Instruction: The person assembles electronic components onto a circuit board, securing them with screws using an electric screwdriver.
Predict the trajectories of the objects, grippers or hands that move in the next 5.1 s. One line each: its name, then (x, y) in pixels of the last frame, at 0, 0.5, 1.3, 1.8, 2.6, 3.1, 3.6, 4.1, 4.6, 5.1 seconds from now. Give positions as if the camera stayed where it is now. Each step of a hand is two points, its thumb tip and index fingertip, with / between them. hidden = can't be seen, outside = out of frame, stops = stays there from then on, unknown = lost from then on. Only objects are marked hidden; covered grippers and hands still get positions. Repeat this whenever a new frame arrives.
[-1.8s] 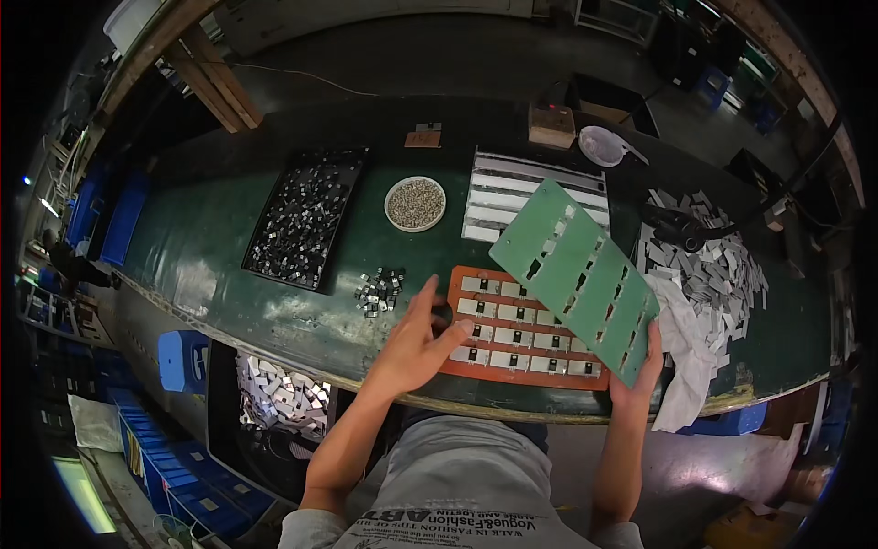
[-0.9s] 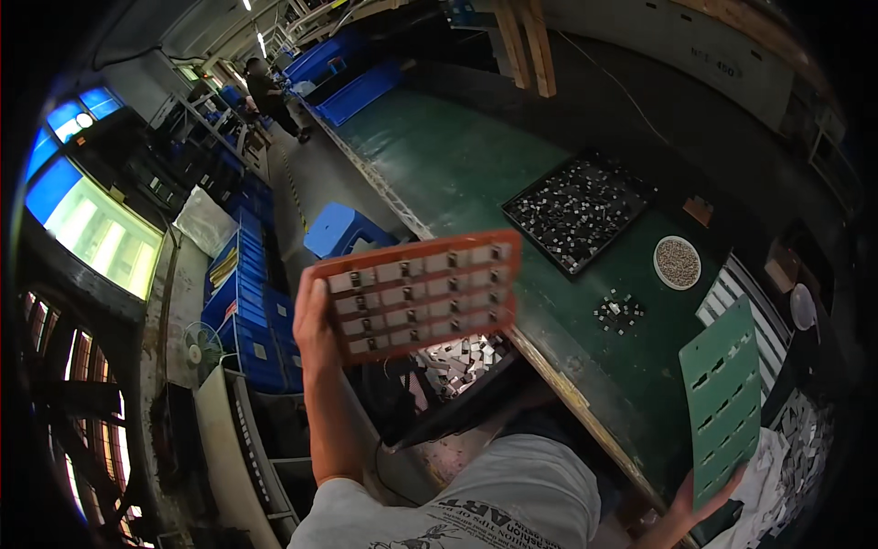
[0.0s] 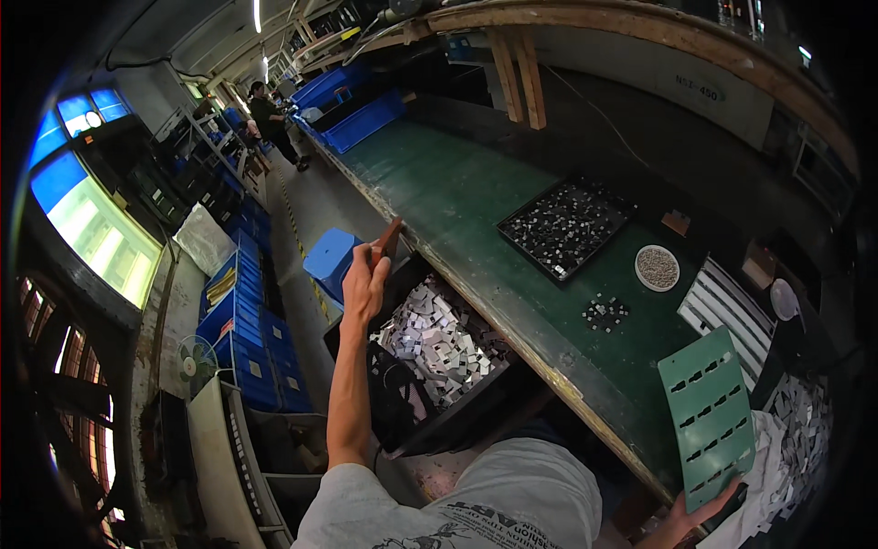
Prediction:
orange jig board: (386, 242) (456, 290) (684, 409) stops
green slotted cover board: (708, 416) (713, 481) hidden hidden hidden hidden hidden hidden hidden hidden
metal plate with black clip: hidden (369, 262) (671, 356) (676, 367) (667, 386) (661, 408) (652, 406) hidden hidden hidden
metal plate with black clip: hidden (423, 305) (666, 407) (670, 407) (674, 419) hidden hidden hidden hidden hidden
metal plate with black clip: hidden (425, 325) (655, 422) (658, 423) (658, 423) (657, 435) hidden hidden hidden hidden
left hand: (385, 259)/(373, 249) (339, 263)/(360, 246) (655, 362)/(670, 333) (670, 365)/(673, 358) (653, 395)/(675, 374) (652, 423)/(675, 403) (642, 406)/(663, 387) (408, 322)/(420, 304) (397, 315)/(402, 298) (397, 255)/(394, 250)
right hand: (737, 482)/(738, 464) outside/(733, 530) unknown

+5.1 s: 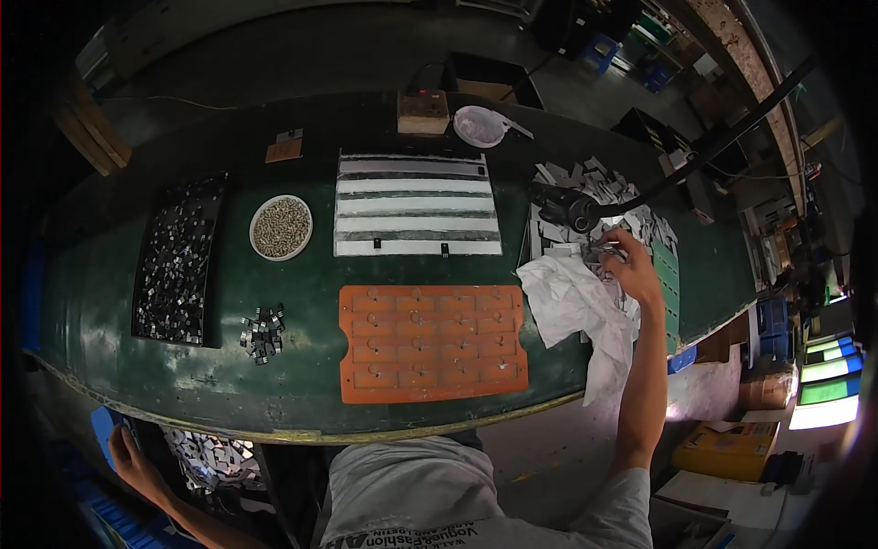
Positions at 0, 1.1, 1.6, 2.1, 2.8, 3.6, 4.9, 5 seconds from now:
small silver metal plate: hidden hidden (387, 305) (357, 302) (381, 301) stops
small silver metal plate: hidden hidden (463, 334) (480, 316) (496, 303) stops
small silver metal plate: hidden hidden (445, 329) (445, 329) (445, 329) (448, 324) (455, 302) (455, 302)
left hand: (121, 431)/(118, 425) (406, 338)/(410, 313) (374, 313)/(377, 303) (360, 307)/(368, 281) (374, 302)/(380, 291) (379, 313)/(382, 302) (382, 312)/(387, 303) (388, 317)/(389, 302)
right hand: (604, 257)/(605, 241) (457, 353)/(443, 319) (479, 350)/(473, 331) (492, 329)/(494, 312) (509, 316)/(508, 300) (477, 342)/(474, 319) (473, 308)/(473, 297) (469, 307)/(471, 298)

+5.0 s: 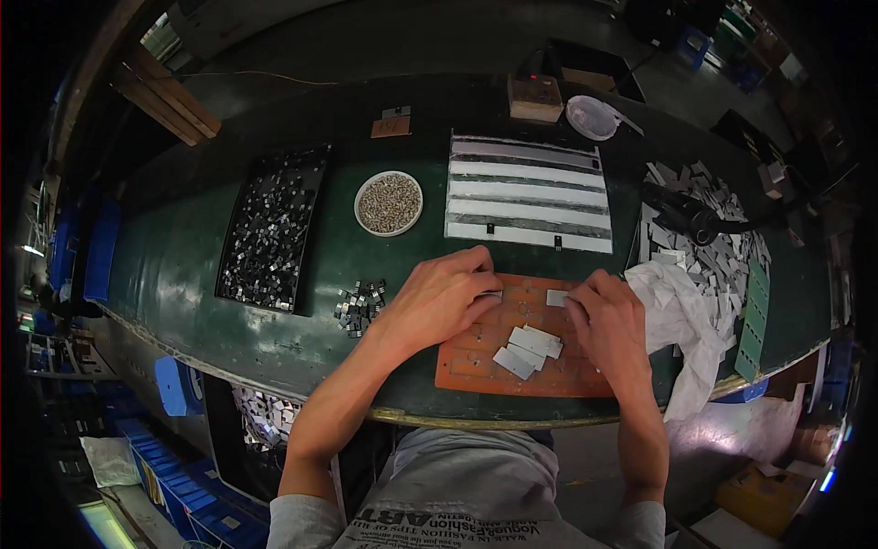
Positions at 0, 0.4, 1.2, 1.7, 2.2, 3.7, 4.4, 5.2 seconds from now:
small silver metal plate: (528, 342) (529, 341) (525, 290) stops
small silver metal plate: (546, 342) (549, 341) (604, 327) stops
small silver metal plate: hidden hidden (546, 339) (546, 339) (540, 337) (556, 322) stops
small silver metal plate: (512, 364) (512, 364) (512, 364) (512, 364) (512, 364) (488, 317) (490, 318) hidden
small silver metal plate: (527, 357) (527, 357) (527, 357) (527, 357) (527, 357) (527, 357) (527, 357) (518, 323)
left hand: (492, 305)/(494, 290) (508, 341)/(514, 323) (499, 295)/(502, 283) (511, 297)/(520, 287) (516, 300)/(517, 290) (475, 332)/(482, 323) (481, 323)/(482, 316) (492, 330)/(498, 314)
right hand: (572, 303)/(576, 295) (555, 358)/(555, 336) (619, 333)/(619, 323) (615, 337)/(615, 327) (549, 348)/(535, 320) (572, 337)/(574, 329) (570, 335)/(569, 322) (539, 336)/(536, 329)

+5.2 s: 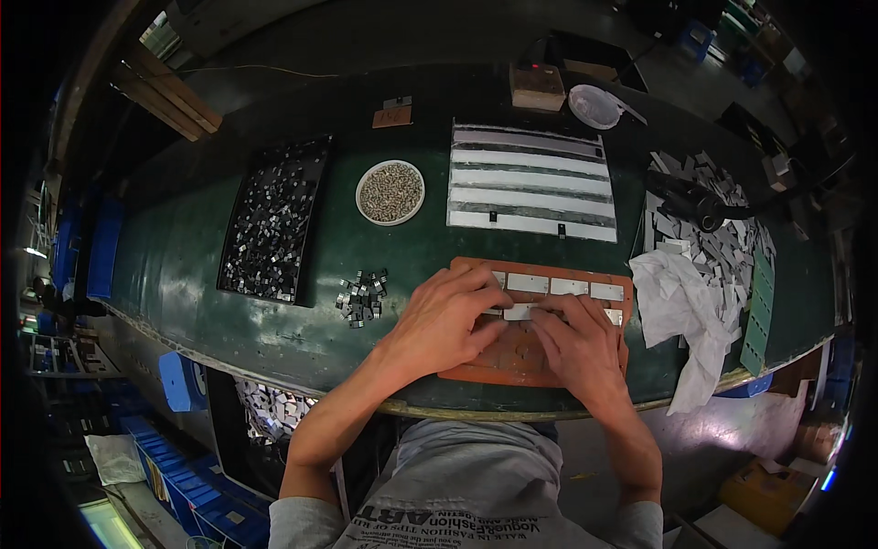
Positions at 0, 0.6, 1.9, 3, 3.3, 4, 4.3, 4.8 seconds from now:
small silver metal plate: hidden hidden hidden (456, 306) (485, 347) (487, 358) stops
small silver metal plate: hidden hidden hidden (555, 326) (560, 328) (521, 361) stops
left hand: (494, 319)/(501, 303) (516, 314)/(519, 304) (513, 316)/(517, 299) (465, 314)/(468, 304) (489, 360)/(503, 334) (478, 368)/(489, 350) (471, 370)/(477, 360) (493, 361)/(495, 343)
right hand: (543, 325)/(540, 318) (571, 319)/(568, 312) (692, 254)/(701, 251) (568, 337)/(576, 321) (573, 343)/(578, 329) (537, 368)/(538, 354) (536, 380)/(533, 375) (538, 375)/(535, 364)

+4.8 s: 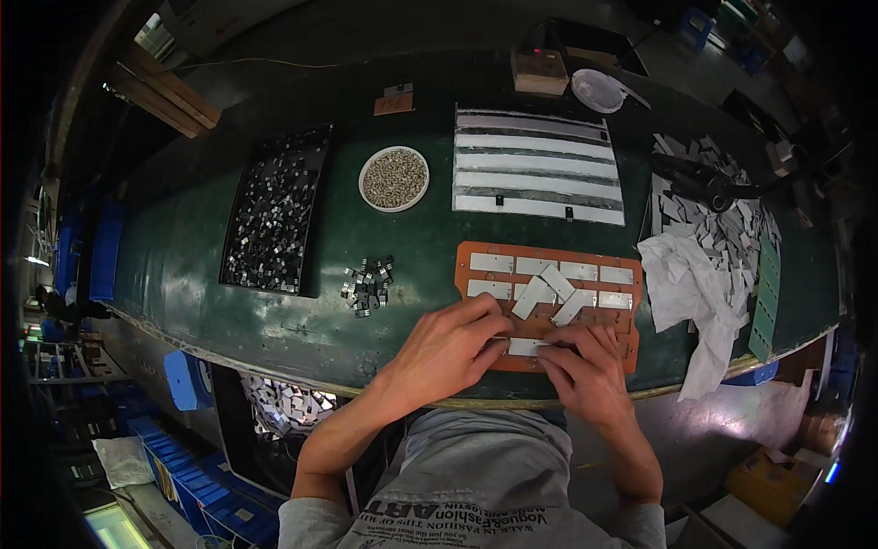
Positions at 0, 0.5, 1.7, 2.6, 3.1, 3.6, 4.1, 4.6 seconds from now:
small silver metal plate: (530, 298) (531, 305) (494, 316) hidden hidden hidden (495, 319) (495, 319)
small silver metal plate: (569, 309) (571, 308) (573, 322) (535, 321) stops
small silver metal plate: (557, 283) (557, 283) (557, 283) (557, 280) (569, 325) (574, 325) (581, 324) (581, 324)
left hand: (504, 348)/(506, 330) (516, 316)/(518, 293) (485, 323)/(487, 310) (514, 325)/(512, 316) (533, 329)/(536, 308) (551, 334)/(558, 322) (555, 333)/(559, 323) (564, 323)/(563, 315)
right hand: (549, 362)/(545, 351) (575, 337)/(563, 322) (589, 338)/(584, 316) (574, 315)/(572, 298) (585, 326)/(586, 319) (584, 339)/(585, 329) (672, 294)/(674, 281) (734, 233)/(738, 231)

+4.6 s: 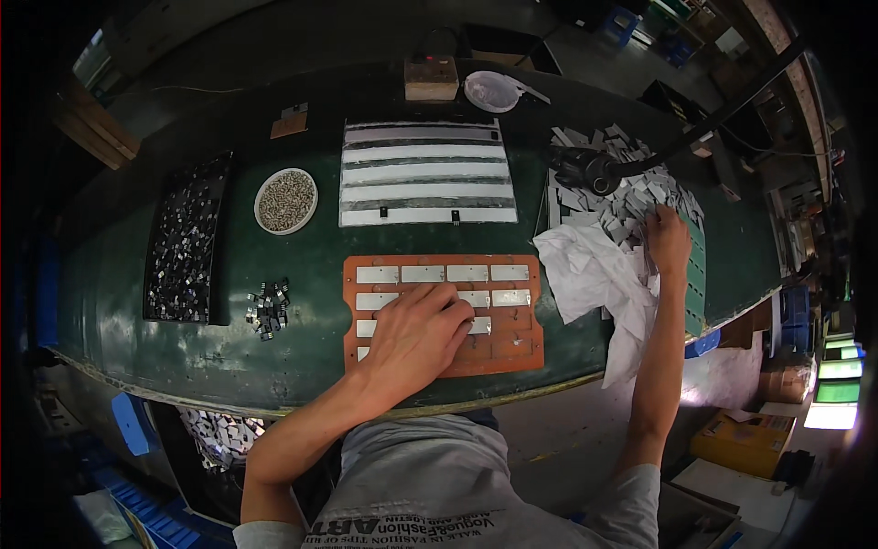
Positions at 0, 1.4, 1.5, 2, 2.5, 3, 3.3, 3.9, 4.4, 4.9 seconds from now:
small silver metal plate: hidden (480, 328) (480, 327) (470, 348) (479, 349) (479, 351) (479, 351) hidden hidden hidden
small silver metal plate: hidden hidden (507, 318) (510, 353) (505, 348) (512, 347) stops
small silver metal plate: hidden hidden (491, 306) (491, 306) (491, 306) (491, 306) (484, 304) (511, 324) stops
left hand: (463, 326)/(460, 318) (474, 324)/(471, 303) (476, 332)/(476, 308) (458, 349)/(463, 333) (463, 360)/(465, 350) (467, 359)/(469, 351) (467, 361)/(467, 335) (491, 340)/(496, 321) (498, 331)/(501, 322) (489, 337)/(499, 323)
right hand: (649, 216)/(654, 214) (512, 317)/(510, 299) (512, 323)/(512, 300) (530, 347)/(528, 340) (519, 356)/(520, 346) (524, 342)/(519, 327) (496, 317)/(483, 291) (517, 326)/(524, 310) (537, 328)/(538, 318) (694, 330)/(691, 340)

